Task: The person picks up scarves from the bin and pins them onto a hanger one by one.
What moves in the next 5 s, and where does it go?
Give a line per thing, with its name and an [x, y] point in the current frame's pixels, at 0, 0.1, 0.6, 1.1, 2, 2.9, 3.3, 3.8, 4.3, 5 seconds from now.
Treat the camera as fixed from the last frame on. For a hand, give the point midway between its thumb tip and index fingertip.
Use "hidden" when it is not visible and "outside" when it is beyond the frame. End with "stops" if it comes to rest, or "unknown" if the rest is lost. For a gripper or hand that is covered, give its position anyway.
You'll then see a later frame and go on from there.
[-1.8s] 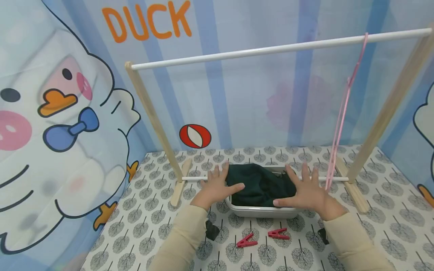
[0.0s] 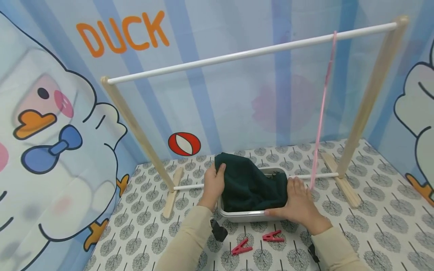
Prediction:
dark green scarf: [250, 185] [249, 185] [246, 183] [244, 178] [241, 178] [241, 180] [242, 180] [242, 180] [243, 179] [242, 176]
pink wire clothes hanger: [326, 92] [326, 92] [326, 92] [326, 92] [326, 92] [327, 92] [331, 89] [343, 72] [306, 115] [275, 148]
left hand: [224, 161] [223, 159] [216, 153] [209, 145] [209, 140] [210, 144] [210, 144] [209, 145] [210, 144] [210, 137]

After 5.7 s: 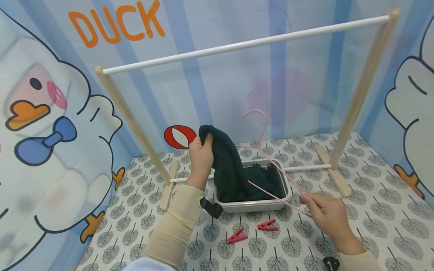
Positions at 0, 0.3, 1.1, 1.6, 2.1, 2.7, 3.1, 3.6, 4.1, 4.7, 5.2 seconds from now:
dark green scarf: [235, 172] [237, 175] [245, 177] [247, 176] [249, 178] [253, 177] [254, 176] [251, 174] [247, 171] [241, 177] [246, 176]
pink wire clothes hanger: [261, 151] [260, 152] [255, 152] [251, 155] [260, 153] [259, 152] [257, 152] [260, 150] [262, 150] [255, 153] [255, 154]
left hand: [212, 138] [218, 147] [233, 156] [233, 152] [222, 160] [246, 177] [243, 174] [232, 156] [222, 146] [228, 154] [241, 177]

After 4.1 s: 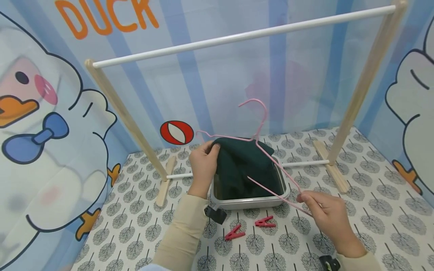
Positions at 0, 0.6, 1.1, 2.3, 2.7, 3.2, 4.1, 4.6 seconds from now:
dark green scarf: [244, 168] [239, 174] [243, 173] [246, 172] [253, 179] [245, 170] [245, 169] [248, 177]
pink wire clothes hanger: [260, 147] [253, 150] [252, 151] [252, 149] [247, 151] [255, 146] [251, 149] [248, 150]
left hand: [219, 142] [225, 151] [239, 174] [233, 144] [250, 161] [254, 182] [250, 180] [240, 154]
right hand: [293, 193] [290, 193] [289, 194] [289, 192] [284, 193] [289, 192] [286, 193] [282, 193]

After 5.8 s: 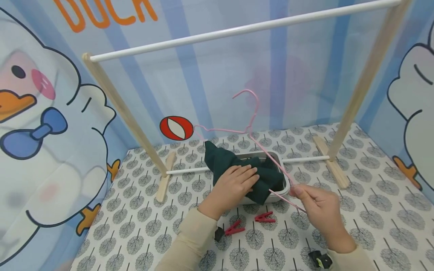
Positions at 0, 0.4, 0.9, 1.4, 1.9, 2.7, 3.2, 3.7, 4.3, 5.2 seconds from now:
dark green scarf: [250, 167] [253, 170] [249, 171] [258, 179] [246, 160] [246, 168] [251, 173] [247, 172] stops
pink wire clothes hanger: [252, 138] [250, 138] [248, 138] [249, 136] [247, 124] [233, 110] [230, 109] [240, 106] [253, 110] [265, 110]
left hand: [253, 179] [252, 172] [243, 146] [259, 163] [258, 172] [240, 148] [255, 150] [232, 142] [207, 146] [207, 152]
right hand: [286, 185] [285, 185] [283, 186] [285, 183] [284, 169] [275, 157] [272, 155] [279, 154] [292, 160] [303, 161]

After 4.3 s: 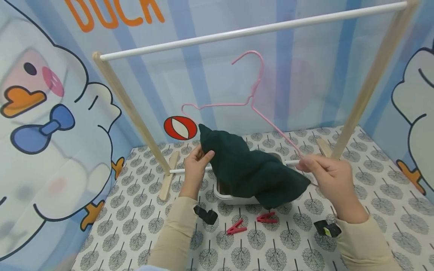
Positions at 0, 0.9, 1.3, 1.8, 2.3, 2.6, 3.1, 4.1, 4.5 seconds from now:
dark green scarf: [249, 170] [252, 170] [251, 173] [250, 176] [253, 172] [253, 172] [249, 174] [258, 162] [265, 158]
pink wire clothes hanger: [256, 111] [268, 110] [259, 123] [258, 124] [269, 117] [274, 117] [268, 128] [283, 95] [290, 75]
left hand: [210, 145] [210, 151] [204, 144] [203, 139] [215, 157] [213, 156] [207, 138] stops
right hand: [294, 160] [306, 162] [298, 168] [301, 171] [307, 166] [310, 167] [310, 173] [332, 148] [346, 130]

